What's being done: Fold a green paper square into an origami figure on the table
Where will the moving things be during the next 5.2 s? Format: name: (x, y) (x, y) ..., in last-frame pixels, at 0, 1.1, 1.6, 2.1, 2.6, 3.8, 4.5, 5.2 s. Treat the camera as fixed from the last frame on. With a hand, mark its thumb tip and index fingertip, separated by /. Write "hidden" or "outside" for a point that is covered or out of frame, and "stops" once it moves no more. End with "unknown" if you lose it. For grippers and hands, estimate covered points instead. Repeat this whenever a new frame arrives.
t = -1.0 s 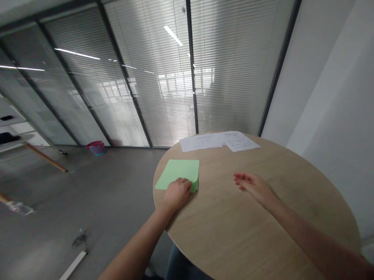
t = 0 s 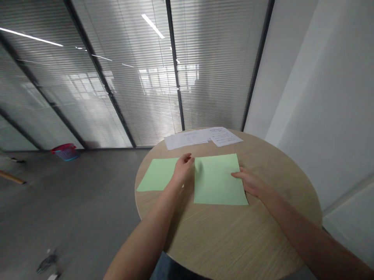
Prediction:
green paper square: (219, 180) (218, 180) (216, 180) (215, 187) (220, 196) (218, 178) (222, 183) (212, 183)
left hand: (195, 158)/(195, 155) (175, 172)/(174, 167) (197, 163)/(197, 157) (194, 167)/(196, 165) (208, 206)/(212, 182) (204, 189)/(213, 183) (199, 167)/(203, 158) (211, 160)/(211, 165)
right hand: (231, 176)/(226, 172) (228, 175)/(224, 172) (228, 176)/(223, 173) (229, 172)/(229, 169) (234, 180)/(232, 184) (222, 178)/(216, 167) (220, 176)/(213, 163) (216, 170)/(216, 158)

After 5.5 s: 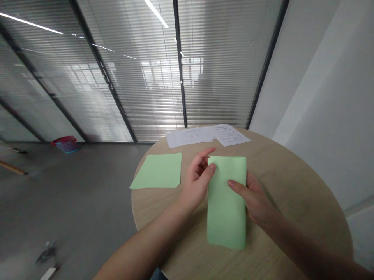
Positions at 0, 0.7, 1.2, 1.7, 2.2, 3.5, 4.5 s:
green paper square: (227, 201) (229, 201) (232, 209) (232, 210) (231, 208) (233, 216) (231, 208)
left hand: (216, 165)/(215, 154) (216, 167)/(217, 159) (215, 173)/(220, 162) (214, 173)/(220, 165) (216, 175)/(220, 168) (217, 179)/(221, 173) (221, 171)/(222, 186)

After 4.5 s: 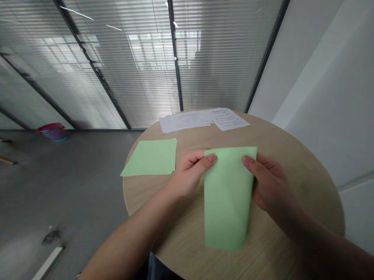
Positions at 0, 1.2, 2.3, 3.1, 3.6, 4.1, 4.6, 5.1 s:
green paper square: (227, 197) (221, 199) (221, 193) (211, 198) (216, 195) (221, 195) (223, 193) (210, 172)
left hand: (217, 157)/(217, 173) (215, 154)/(213, 170) (181, 169)/(183, 179) (202, 194)/(205, 182) (201, 192)/(204, 181) (207, 186)/(210, 175) (213, 182)/(220, 175) (214, 178)/(220, 182)
right hand: (237, 158)/(234, 160) (240, 152)/(232, 158) (214, 179)/(212, 182) (217, 182)/(209, 179) (236, 196)/(228, 182) (261, 189)/(250, 174) (256, 174)/(242, 162) (234, 158)/(230, 161)

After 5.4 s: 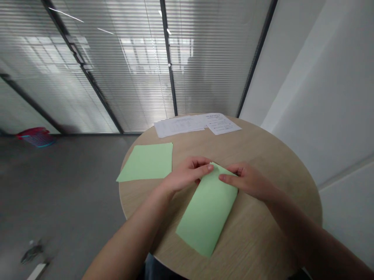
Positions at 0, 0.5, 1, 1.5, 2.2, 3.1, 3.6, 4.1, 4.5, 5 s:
green paper square: (209, 208) (209, 209) (211, 208) (213, 211) (207, 208) (215, 204) (226, 205) (227, 205) (226, 204) (224, 187)
left hand: (216, 168)/(215, 174) (218, 171)/(217, 176) (217, 171)/(216, 176) (212, 168)/(211, 173) (202, 172)/(202, 175) (202, 172)/(201, 172) (215, 178)/(218, 175) (214, 177)/(219, 172) (214, 177)/(219, 171) (206, 178)/(202, 176)
right hand: (218, 177)/(225, 187) (219, 173)/(222, 182) (220, 173)/(219, 181) (216, 171)/(217, 178) (210, 188)/(209, 185) (224, 192)/(223, 183) (226, 185)/(220, 174) (238, 196)/(230, 190) (270, 234)/(251, 222) (257, 201)/(248, 192)

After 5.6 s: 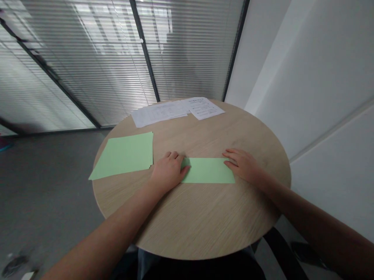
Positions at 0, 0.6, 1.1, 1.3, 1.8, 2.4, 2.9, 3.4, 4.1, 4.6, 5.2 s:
green paper square: (206, 170) (201, 156) (194, 153) (190, 172) (187, 174) (184, 195) (189, 178) (201, 164) (199, 162) (199, 184) (201, 183)
left hand: (188, 166)/(182, 162) (178, 154)/(171, 155) (171, 148)/(173, 150) (174, 151)/(175, 163) (174, 151)/(175, 164) (197, 167)/(181, 178) (196, 157)/(195, 163) (176, 157)/(176, 162) (174, 153)/(178, 155) (187, 172)/(195, 167) (178, 180)/(183, 177)
right hand: (227, 161)/(222, 156) (231, 146)/(227, 141) (205, 136)/(204, 146) (193, 157)/(198, 166) (195, 153)/(199, 165) (194, 162)/(196, 165) (200, 154)/(202, 160) (217, 140)/(217, 146) (215, 144)/(215, 149) (205, 170)/(203, 174) (204, 168)/(201, 171)

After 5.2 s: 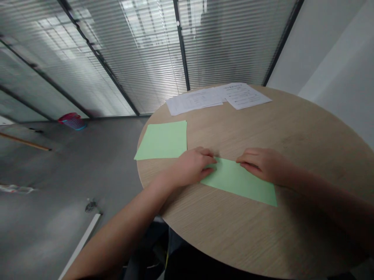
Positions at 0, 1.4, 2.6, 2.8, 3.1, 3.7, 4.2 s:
green paper square: (238, 179) (248, 207) (246, 205) (248, 206) (252, 201) (239, 157) (241, 161)
left hand: (213, 171)/(217, 168) (212, 208)/(208, 209) (210, 194)/(219, 186) (210, 195)/(219, 185) (207, 186)/(212, 167) (225, 133)/(222, 142) (222, 136)/(222, 145)
right hand: (243, 163)/(237, 165) (233, 189)/(218, 168) (235, 189)/(215, 163) (229, 182)/(217, 157) (233, 172)/(220, 158) (253, 137)/(247, 136) (253, 135)/(250, 148)

